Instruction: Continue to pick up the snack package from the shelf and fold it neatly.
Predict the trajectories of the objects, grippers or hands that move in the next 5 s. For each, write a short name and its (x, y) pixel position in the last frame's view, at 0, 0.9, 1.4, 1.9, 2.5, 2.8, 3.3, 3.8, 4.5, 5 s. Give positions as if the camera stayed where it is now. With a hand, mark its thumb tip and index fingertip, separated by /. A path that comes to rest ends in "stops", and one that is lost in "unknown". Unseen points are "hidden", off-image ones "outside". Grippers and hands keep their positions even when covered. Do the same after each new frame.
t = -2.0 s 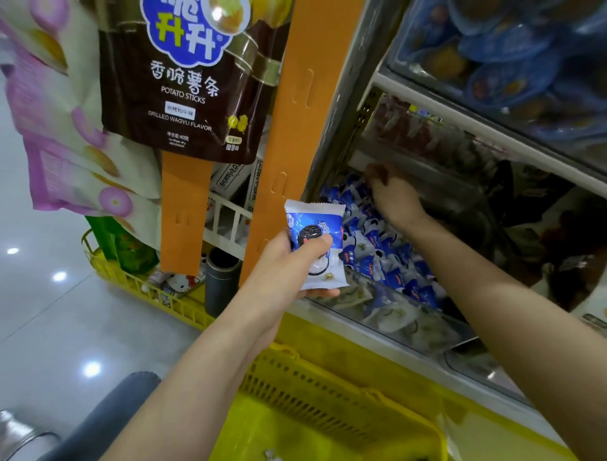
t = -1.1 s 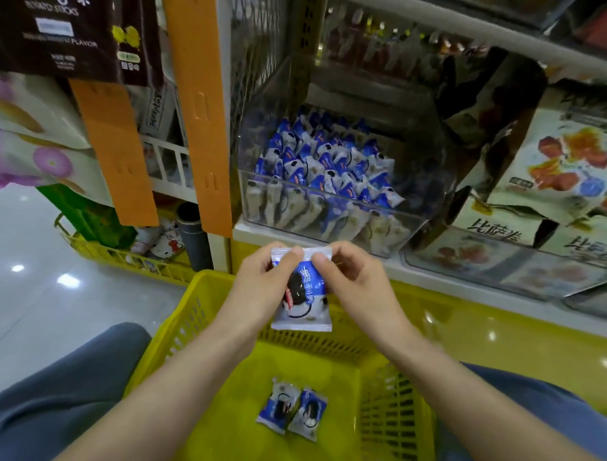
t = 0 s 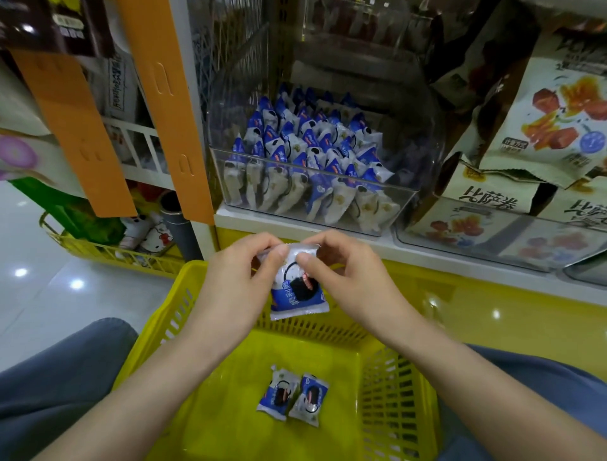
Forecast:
blue and white Oreo packet: (296, 280) (274, 242) (298, 241) (299, 250) (302, 254) (299, 256) (273, 246) (275, 235) (212, 148) (214, 148)
left hand: (289, 243)/(295, 263) (272, 227)/(287, 231) (304, 257)/(289, 212) (294, 249)/(294, 223) (300, 260)/(299, 228) (282, 245)/(288, 227) (257, 229)/(271, 233) (271, 218)/(284, 232) (208, 139)/(218, 136) (214, 143)/(217, 130)
right hand: (293, 252)/(291, 250) (280, 270)/(280, 262) (307, 236)/(293, 233) (296, 246)/(293, 241) (297, 251)/(294, 237) (289, 252)/(294, 240) (266, 258)/(269, 222) (281, 240)/(279, 223) (295, 82)/(299, 84) (293, 88)/(302, 97)

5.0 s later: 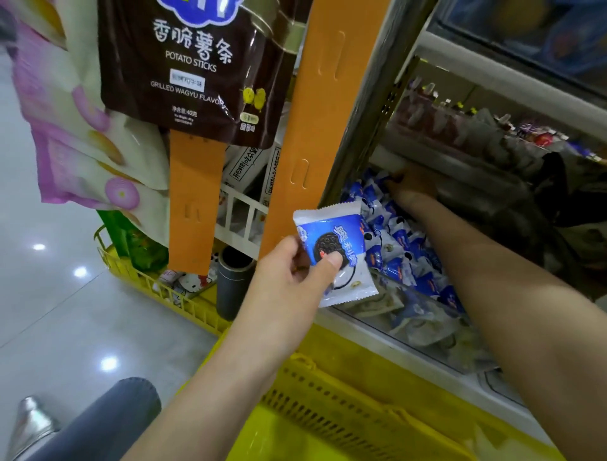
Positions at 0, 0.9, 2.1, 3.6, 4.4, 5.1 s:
blue and white Oreo packet: (335, 254) (362, 284) hidden hidden hidden hidden
blue and white Oreo packet: hidden (357, 297) (363, 258) (378, 400) (407, 354) (413, 429)
left hand: (338, 250)/(341, 235) (391, 298)/(369, 254) (382, 254)/(389, 236) (392, 349)/(377, 361) (406, 338)/(395, 316) (414, 364)/(413, 391)
right hand: (384, 179)/(388, 187) (401, 259)/(381, 242) (394, 181)/(400, 181) (391, 363)/(394, 374) (415, 369)/(430, 356) (420, 367)/(413, 377)

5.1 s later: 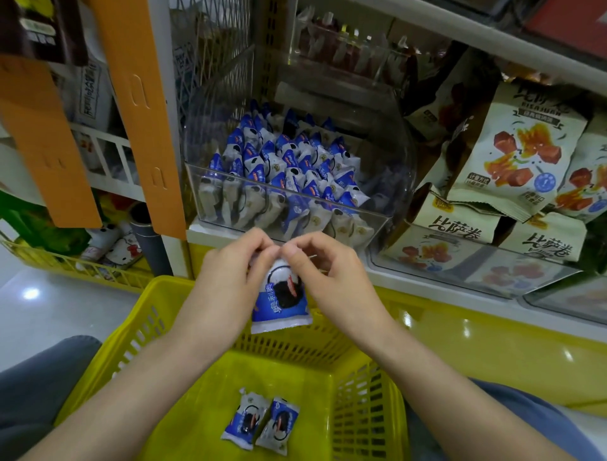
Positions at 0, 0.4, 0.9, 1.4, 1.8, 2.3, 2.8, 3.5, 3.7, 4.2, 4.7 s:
blue and white Oreo packet: (280, 293) (284, 282) (269, 233) (279, 236) (291, 234) (278, 251) (270, 238) (275, 224) (261, 222) (224, 159) (210, 121)
left hand: (279, 245)/(277, 265) (278, 241)/(277, 254) (256, 217)/(256, 202) (265, 219)/(270, 198) (289, 245)/(284, 208) (265, 235)/(268, 232) (252, 220)/(259, 230) (282, 227)/(286, 207) (261, 215)/(272, 200) (225, 167)/(230, 155) (210, 128)/(216, 114)
right hand: (280, 244)/(277, 254) (293, 239)/(294, 243) (279, 258)/(277, 256) (287, 238)/(272, 233) (293, 237)/(290, 231) (269, 253)/(280, 249) (264, 247)/(266, 220) (250, 246)/(284, 201) (247, 256)/(259, 211) (290, 87)/(287, 86) (285, 123)/(293, 122)

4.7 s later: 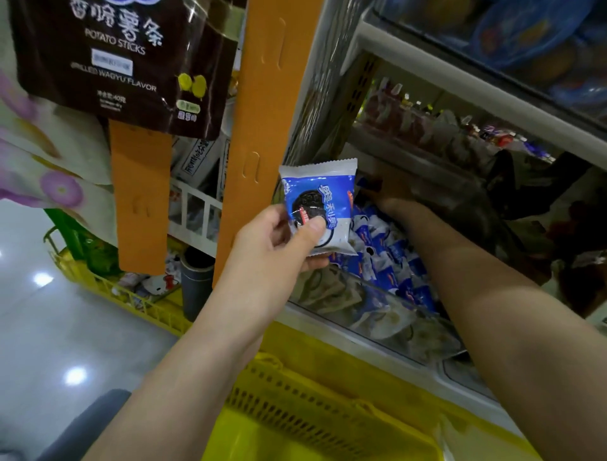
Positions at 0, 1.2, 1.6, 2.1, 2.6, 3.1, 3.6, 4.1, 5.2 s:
blue and white Oreo packet: (320, 208) hidden (353, 255) (385, 170) hidden hidden hidden hidden hidden
blue and white Oreo packet: hidden (315, 274) (319, 276) (289, 238) (310, 245) (342, 328) (339, 396) (369, 357) (373, 365)
left hand: (319, 217)/(326, 201) (336, 248)/(347, 238) (342, 252)/(360, 249) (310, 216)/(318, 219) (329, 227)/(333, 221) (362, 333)/(362, 291) (354, 331)/(341, 357) (377, 366)/(355, 337) (349, 328)/(342, 331)
right hand: (356, 190)/(361, 188) (341, 259)/(334, 245) (350, 260)/(331, 259) (388, 169)/(390, 177) (371, 182)/(369, 193) (380, 277)/(368, 261) (356, 345)/(354, 363) (400, 327)/(396, 340) (391, 345)/(390, 346)

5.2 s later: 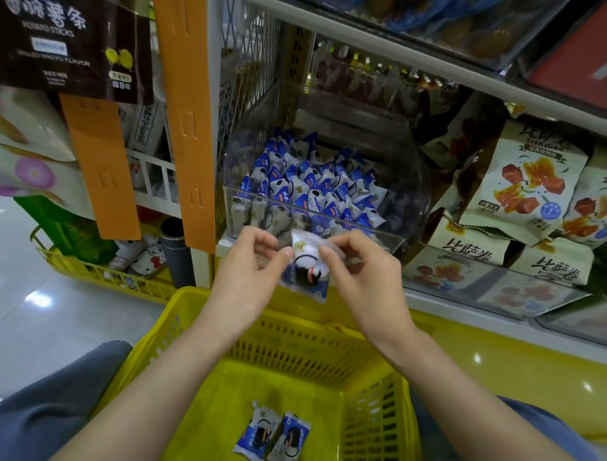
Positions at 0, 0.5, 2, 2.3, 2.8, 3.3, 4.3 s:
blue and white Oreo packet: (308, 265) (285, 241) (300, 274) (304, 259) (297, 281) (282, 259) (347, 145)
left hand: (289, 244)/(283, 245) (283, 233)/(293, 228) (292, 250)/(298, 252) (291, 253)/(316, 248) (300, 246)/(308, 255) (268, 226)/(277, 233) (289, 186)/(287, 169)
right hand: (318, 247)/(318, 248) (295, 270)/(285, 263) (297, 262)/(301, 245) (319, 241)/(301, 237) (310, 252)/(308, 256) (292, 270)/(292, 257) (354, 139)/(347, 149)

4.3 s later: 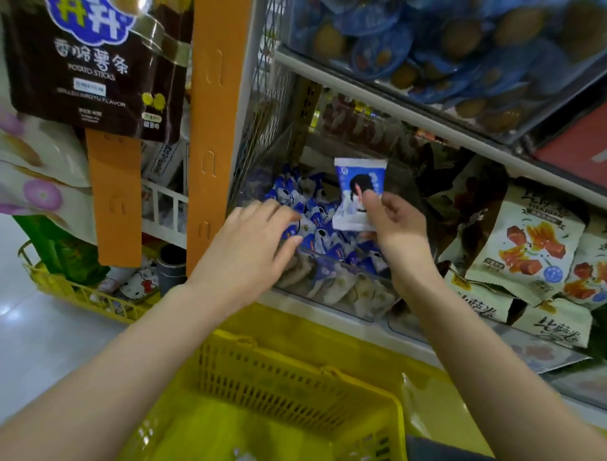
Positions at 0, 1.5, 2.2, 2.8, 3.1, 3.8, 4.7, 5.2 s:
blue and white Oreo packet: hidden hidden hidden (331, 180) (317, 228) (314, 323) (328, 293) (327, 299)
left hand: (303, 231)/(300, 212) (293, 234)/(284, 243) (292, 235)/(282, 244) (292, 245)/(287, 238) (298, 260)/(301, 242) (321, 303)/(325, 297) (315, 287)/(317, 287) (316, 287)/(306, 258)
right hand: (367, 189)/(359, 197) (328, 186)/(328, 186) (349, 191)/(360, 187) (331, 165)/(339, 161) (324, 229)/(335, 211) (325, 299)/(323, 298) (346, 300)/(345, 289) (336, 321)/(344, 291)

